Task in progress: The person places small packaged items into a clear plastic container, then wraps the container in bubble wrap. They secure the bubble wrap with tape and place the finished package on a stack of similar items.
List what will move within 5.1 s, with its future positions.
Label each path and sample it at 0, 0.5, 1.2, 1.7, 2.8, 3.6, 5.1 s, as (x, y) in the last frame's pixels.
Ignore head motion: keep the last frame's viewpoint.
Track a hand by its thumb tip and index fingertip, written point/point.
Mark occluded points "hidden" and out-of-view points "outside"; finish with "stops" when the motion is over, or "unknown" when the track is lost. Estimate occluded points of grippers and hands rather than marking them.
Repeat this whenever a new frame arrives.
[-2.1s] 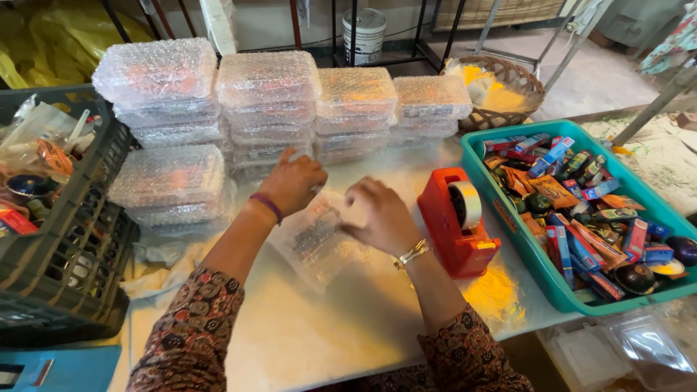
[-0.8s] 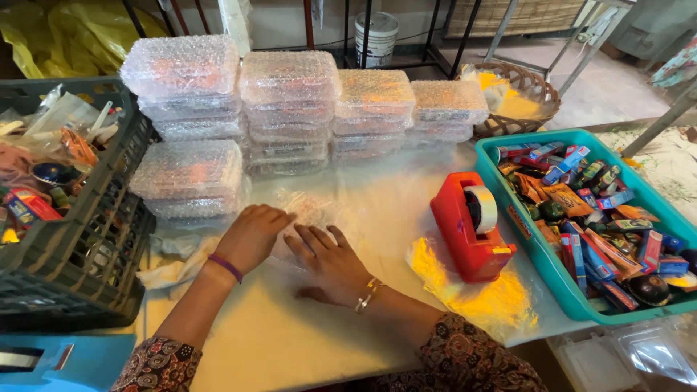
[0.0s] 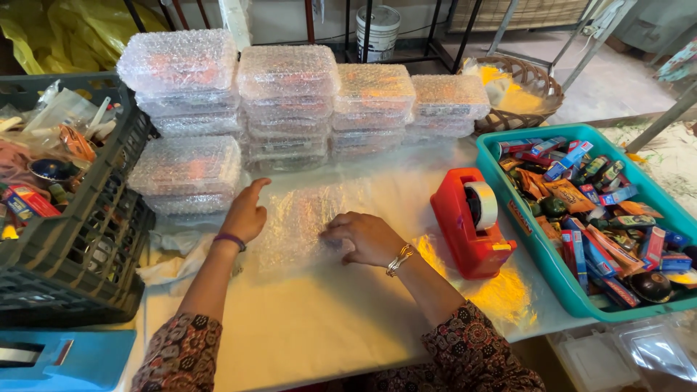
bubble-wrapped clear plastic container: (303, 223) (302, 225) (310, 215) (306, 213) (315, 215) (305, 217) (314, 217)
left hand: (259, 207)/(269, 180) (262, 194)/(271, 185) (316, 264)/(315, 232) (317, 259)/(314, 237) (301, 214)/(307, 204) (308, 160)/(303, 159) (321, 183)/(316, 183)
right hand: (345, 264)/(323, 237) (346, 264)/(322, 239) (341, 256)/(329, 237) (351, 222)/(330, 204) (326, 260)/(317, 232) (317, 220)/(308, 195) (320, 192)/(323, 181)

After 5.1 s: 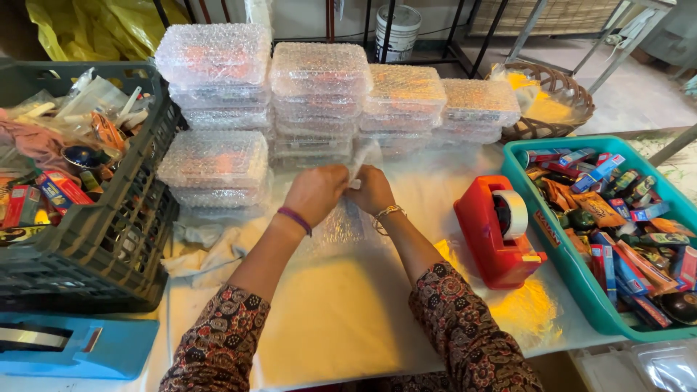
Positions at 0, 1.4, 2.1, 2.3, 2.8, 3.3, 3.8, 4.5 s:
bubble-wrapped clear plastic container: (337, 216) (338, 206) (341, 203) (341, 205) (344, 204) stops
left hand: (347, 183)/(342, 182) (351, 245)/(347, 229) (350, 245)/(349, 221) stops
right hand: (342, 191)/(345, 181) (401, 204)/(397, 199) (371, 225)/(365, 216) (377, 220)/(376, 219) (437, 225)/(436, 215) (528, 237)/(524, 246) (556, 245)/(552, 250) (515, 288)/(519, 285)

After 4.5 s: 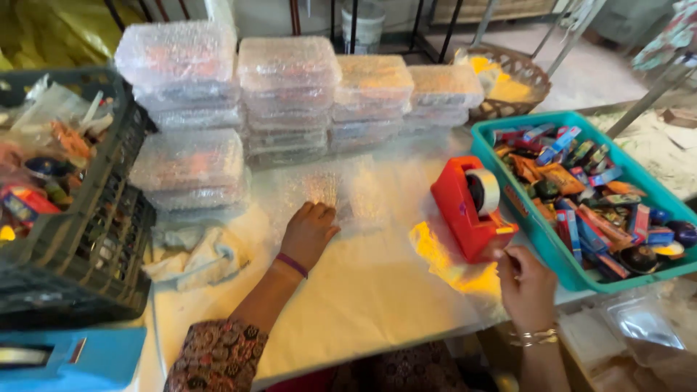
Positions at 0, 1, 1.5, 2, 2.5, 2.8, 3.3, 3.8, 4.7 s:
left hand: (336, 230)/(333, 212) (338, 230)/(339, 210) (339, 231)/(343, 201) (339, 231)/(349, 198) (340, 230)/(343, 201) (339, 230)/(341, 199) (341, 227)/(338, 196) (327, 238)/(323, 199) (363, 247)/(342, 219)
right hand: (494, 256)/(497, 253) (350, 201)/(352, 199) (351, 206)/(361, 190) (352, 209)/(361, 192) (353, 211)/(369, 197) (360, 216)/(371, 200) (381, 186)/(383, 186) (364, 197)/(371, 195) (348, 210)/(371, 205)

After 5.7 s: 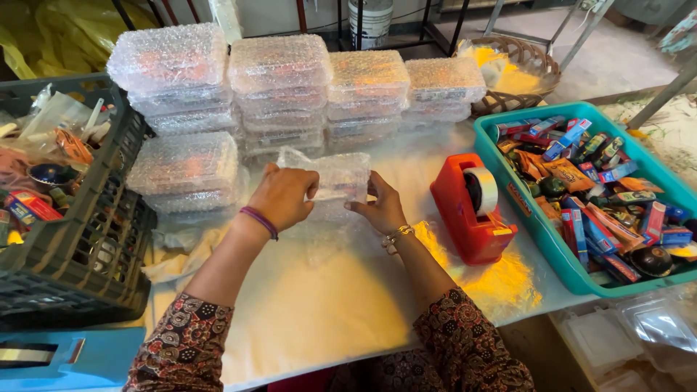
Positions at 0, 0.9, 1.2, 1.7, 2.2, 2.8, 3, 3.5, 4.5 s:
left hand: (309, 205)/(311, 194) (300, 184)/(249, 153) (294, 177)/(294, 172) (298, 178)/(276, 161) (298, 179)/(273, 157) (300, 184)/(290, 183) (300, 183)/(300, 165) (303, 186)/(285, 156) (290, 193)/(295, 180)
right hand: (347, 206)/(355, 174) (347, 207)/(353, 175) (340, 206)/(351, 170) (334, 177)/(340, 171) (334, 174)/(337, 165) (314, 147)/(313, 147) (330, 131)/(334, 124) (351, 180)/(352, 163) (347, 182)/(341, 184)

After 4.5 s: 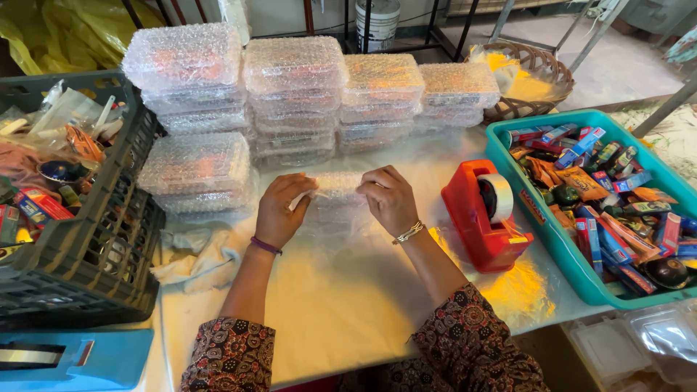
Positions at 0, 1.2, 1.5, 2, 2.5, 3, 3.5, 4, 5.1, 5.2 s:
red tape dispenser: (484, 215) (484, 215) (484, 215) (484, 215) (484, 215) (484, 215) (484, 215) (473, 185) (470, 166) (470, 166)
left hand: (308, 198)/(314, 185) (308, 197)/(309, 194) (319, 202)/(314, 198) (318, 199)/(297, 166) (319, 202)/(304, 181) stops
right hand: (366, 189)/(361, 190) (359, 191)/(360, 188) (353, 186)/(366, 185) (353, 189)/(360, 159) (358, 181)/(363, 166) (361, 184)/(370, 166) (500, 224)/(541, 190) (471, 224)/(509, 195) (514, 164)/(511, 165) (510, 168)/(515, 164)

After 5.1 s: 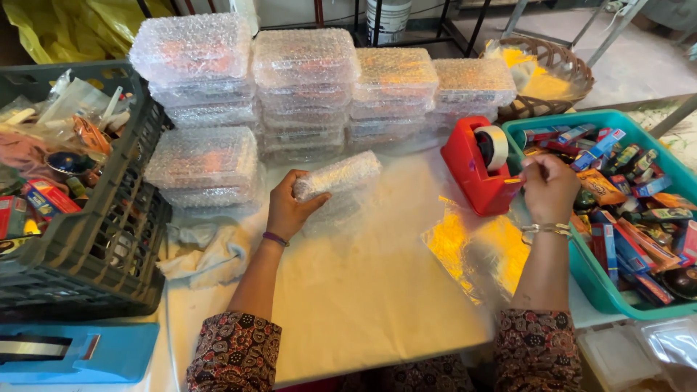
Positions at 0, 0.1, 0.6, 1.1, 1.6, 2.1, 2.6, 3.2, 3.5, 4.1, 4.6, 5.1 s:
bubble-wrapped clear plastic container: (339, 183) (340, 181) (337, 180) (341, 182) (340, 182) (340, 183) (329, 172) (321, 152) (350, 156) (362, 197) (364, 199) (353, 208)
left hand: (329, 194)/(313, 179) (329, 194)/(312, 178) (327, 192)/(311, 177) (330, 193)/(313, 177) (330, 194)/(313, 178) (330, 197)/(316, 183) (308, 183)/(290, 172) (298, 181)/(290, 170) (347, 196)/(350, 199) (324, 201)/(319, 163) (339, 199)/(339, 192) (327, 185)/(325, 181)
right hand: (529, 164)/(526, 164) (525, 168)/(531, 163) (514, 194)/(528, 178) (384, 176)/(385, 173) (370, 175)/(386, 154) (372, 174)/(394, 180) (381, 174)/(391, 164) (335, 225)/(332, 196) (372, 184)/(382, 155) (382, 192)/(383, 168) (373, 202)/(378, 165) (369, 206)/(364, 177)

